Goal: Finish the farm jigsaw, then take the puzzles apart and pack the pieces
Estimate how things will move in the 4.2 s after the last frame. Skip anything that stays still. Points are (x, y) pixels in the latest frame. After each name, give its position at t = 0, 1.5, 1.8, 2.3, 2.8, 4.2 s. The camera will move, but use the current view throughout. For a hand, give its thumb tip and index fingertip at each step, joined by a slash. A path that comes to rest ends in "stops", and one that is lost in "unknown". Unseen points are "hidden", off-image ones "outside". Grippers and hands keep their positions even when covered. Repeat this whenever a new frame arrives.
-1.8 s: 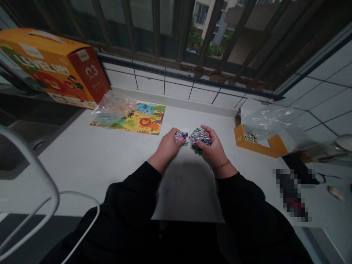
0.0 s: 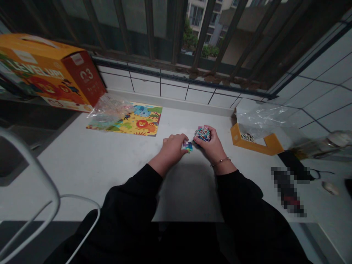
stack of colourful jigsaw pieces: (202, 134) (184, 147) (186, 144) (189, 146) (190, 145) (191, 148)
small clear plastic bag: (109, 111) (109, 111) (109, 111) (109, 111) (122, 111) (174, 123)
left hand: (187, 151)/(187, 142) (179, 127)/(184, 129) (175, 125)/(184, 128) (157, 124)/(153, 120) (127, 119)/(121, 115) (176, 138)/(174, 139)
right hand: (194, 139)/(204, 127) (176, 163)/(179, 134) (176, 159)/(181, 134) (180, 157)/(182, 136) (181, 155)/(183, 136) (201, 152)/(182, 135)

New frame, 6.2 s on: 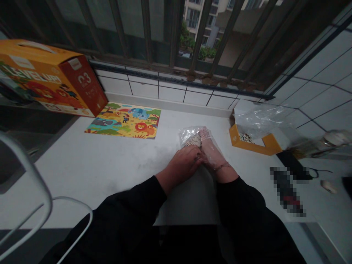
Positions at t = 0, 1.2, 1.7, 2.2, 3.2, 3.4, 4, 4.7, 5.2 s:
small clear plastic bag: (197, 142) (211, 123) stops
safari animal jigsaw puzzle: (126, 121) (124, 121) (158, 140) (170, 150) (168, 155) stops
left hand: (203, 161)/(202, 159) (138, 132)/(134, 130) (173, 153)/(165, 156) (145, 137)/(147, 135) (142, 133)/(139, 128) (143, 135)/(138, 129) (149, 135)/(143, 130) (151, 136)/(151, 134) (153, 133)/(152, 133)

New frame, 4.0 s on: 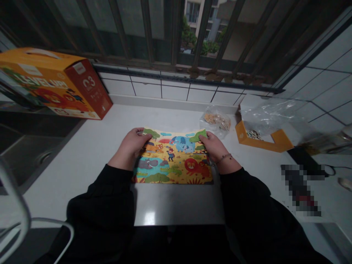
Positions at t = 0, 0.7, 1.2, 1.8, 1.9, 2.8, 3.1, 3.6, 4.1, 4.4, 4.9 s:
safari animal jigsaw puzzle: (174, 158) (174, 158) (174, 158) (175, 166) stops
bunch of safari jigsaw pieces: hidden hidden hidden (197, 137) (194, 136) (187, 139) stops
safari jigsaw section with green tree: hidden hidden hidden (153, 138) (154, 137) (169, 136) (171, 137) (171, 137) (172, 138) (173, 139) (175, 141)
left hand: (153, 135)/(148, 130) (156, 136)/(155, 134) (157, 133)/(156, 133) (158, 140)/(157, 137) (159, 140)/(158, 136) (176, 140)/(173, 137) (171, 136)/(168, 140) (170, 137)/(164, 143) unknown
right hand: (196, 136)/(199, 136) (197, 134)/(197, 133) (200, 131)/(200, 130) (199, 133)/(199, 132) (195, 132)/(196, 132) (185, 136)/(187, 139) (189, 137)/(190, 142) stops

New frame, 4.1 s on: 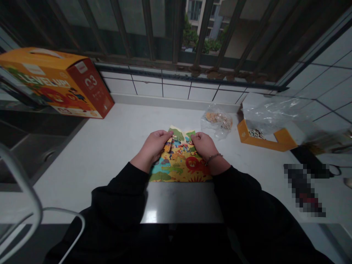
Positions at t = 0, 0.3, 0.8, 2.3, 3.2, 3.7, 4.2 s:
bunch of safari jigsaw pieces: (189, 139) (189, 139) (187, 138) (196, 128) (187, 138) (188, 135) (186, 135)
right hand: (192, 136)/(193, 142) (192, 136)/(193, 142) (191, 136)/(193, 142) (197, 128)/(197, 134) (189, 135)/(192, 141) (191, 134)/(194, 138) (190, 134)/(191, 138)

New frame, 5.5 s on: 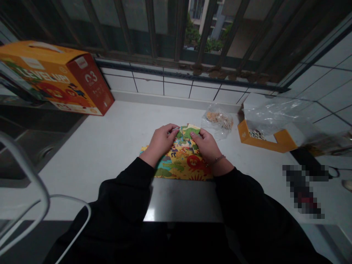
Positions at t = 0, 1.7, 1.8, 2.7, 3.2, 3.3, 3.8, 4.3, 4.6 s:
bunch of safari jigsaw pieces: (190, 135) (192, 140) (189, 141) (187, 141) (187, 143) (186, 143) (188, 143) (189, 142) (191, 137)
left hand: (179, 132)/(181, 131) (171, 133)/(172, 129) unknown
right hand: (189, 133)/(189, 133) (189, 138)/(189, 139) (186, 141)/(186, 139) (186, 141)/(187, 141) (185, 143)/(187, 139) (185, 144)/(186, 137) (186, 143)/(188, 143) (186, 141)/(188, 141) (190, 134)/(189, 134)

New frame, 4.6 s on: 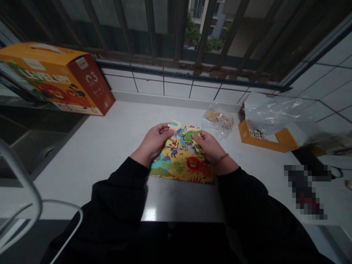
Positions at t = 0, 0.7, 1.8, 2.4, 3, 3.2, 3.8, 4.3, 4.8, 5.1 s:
bunch of safari jigsaw pieces: (191, 137) (189, 137) (199, 129) (197, 131) (191, 137) (189, 138) (184, 144) (187, 136) (181, 135) (184, 135)
blue elephant jigsaw pieces: hidden hidden (183, 138) (175, 129) (175, 125) (178, 127) (171, 119) hidden hidden hidden
left hand: (174, 133)/(173, 127) (181, 140)/(179, 133) (180, 142)/(181, 134) (170, 128)/(170, 131) (169, 126)/(168, 128) (172, 127)/(171, 130) (166, 122)/(164, 124) (184, 140)/(182, 134) (179, 137)/(177, 132) (182, 141)/(182, 134)
right hand: (190, 134)/(189, 134) (190, 134)/(189, 133) (200, 125)/(200, 128) (199, 128)/(199, 131) (192, 134)/(189, 133) (190, 137)/(187, 134) (185, 142)/(184, 142) (188, 137)/(192, 131) (187, 139)/(192, 128) (185, 142)/(191, 129)

